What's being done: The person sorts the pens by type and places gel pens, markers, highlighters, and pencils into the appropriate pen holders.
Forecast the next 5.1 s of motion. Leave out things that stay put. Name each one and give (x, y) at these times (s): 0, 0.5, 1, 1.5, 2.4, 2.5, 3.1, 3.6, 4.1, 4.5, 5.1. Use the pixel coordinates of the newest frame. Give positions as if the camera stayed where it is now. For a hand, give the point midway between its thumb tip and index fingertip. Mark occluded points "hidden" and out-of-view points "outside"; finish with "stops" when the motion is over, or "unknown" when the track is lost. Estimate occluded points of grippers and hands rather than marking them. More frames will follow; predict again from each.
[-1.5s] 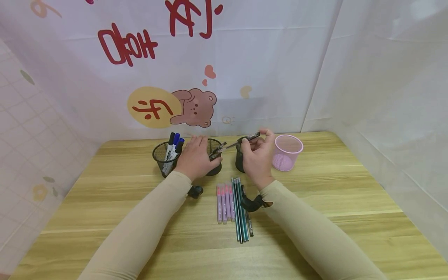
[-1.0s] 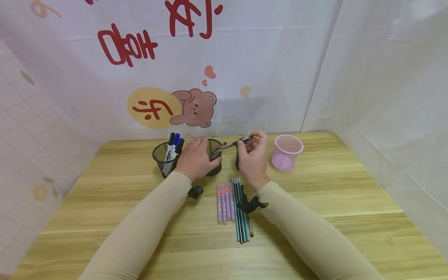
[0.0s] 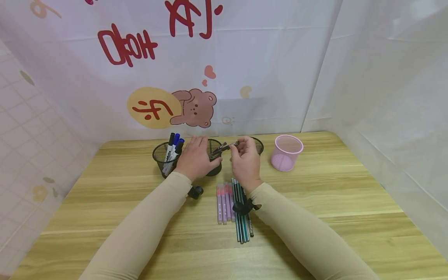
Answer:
black gel pen: (221, 150) (217, 153) (214, 155) (214, 155) hidden hidden hidden hidden hidden hidden hidden
right hand: (235, 143) (230, 144) (226, 147) (225, 148) (237, 173) (238, 178) (244, 192) (245, 195) stops

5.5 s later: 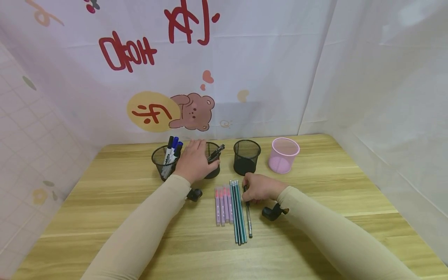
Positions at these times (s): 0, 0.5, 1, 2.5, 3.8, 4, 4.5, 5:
black gel pen: (248, 212) (249, 209) (247, 199) (239, 158) (233, 145) (231, 145) (226, 148) (221, 151)
right hand: (245, 195) (245, 192) (245, 180) (251, 144) (246, 138) (244, 139) (239, 140) (233, 143)

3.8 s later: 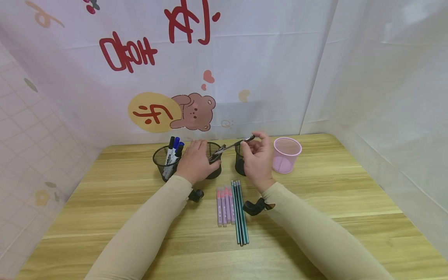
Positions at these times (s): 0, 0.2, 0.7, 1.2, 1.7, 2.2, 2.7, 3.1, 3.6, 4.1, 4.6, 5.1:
black gel pen: (234, 145) (232, 145) (228, 148) (222, 152) (218, 154) (216, 156) (215, 157) (214, 158) (214, 158) hidden hidden hidden
right hand: (247, 138) (245, 138) (240, 140) (234, 143) (229, 147) (225, 148) (225, 148) (223, 151) (226, 148) (237, 140) (243, 144) (243, 147)

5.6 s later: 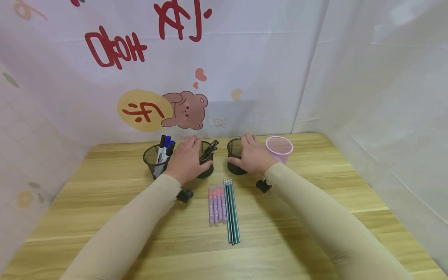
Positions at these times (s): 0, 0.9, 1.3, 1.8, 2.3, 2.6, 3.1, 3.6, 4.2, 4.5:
pink and purple highlighter: (211, 206) (211, 206) (211, 206) (211, 206) (209, 204) (204, 205) (202, 199) (207, 186) (212, 167) (212, 156)
left hand: (206, 150) (212, 183) (210, 188) (211, 191) (211, 191) (210, 191) (208, 185) (210, 172) (209, 154) (205, 145)

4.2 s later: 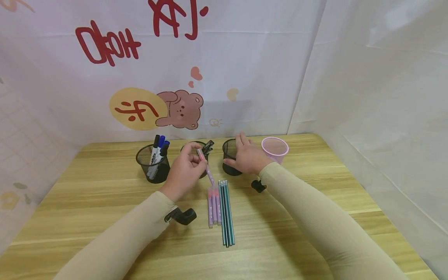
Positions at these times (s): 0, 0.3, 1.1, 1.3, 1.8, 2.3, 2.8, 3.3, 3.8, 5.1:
pink and purple highlighter: (207, 168) (207, 156) (208, 144) (210, 144) (218, 146) (226, 152) (230, 154) stops
left hand: (204, 154) (200, 145) (199, 138) (202, 138) (210, 142) (218, 146) (222, 149) (224, 152) (225, 160) (211, 195)

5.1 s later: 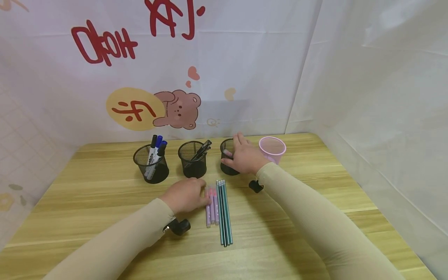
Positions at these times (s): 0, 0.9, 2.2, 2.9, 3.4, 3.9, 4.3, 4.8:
pink and purple highlighter: (208, 208) (203, 208) (201, 206) (203, 199) (206, 190) (208, 175) (207, 164) (203, 152)
left hand: (209, 194) (205, 198) (206, 194) (209, 183) (209, 173) (207, 162) (201, 152) (193, 145)

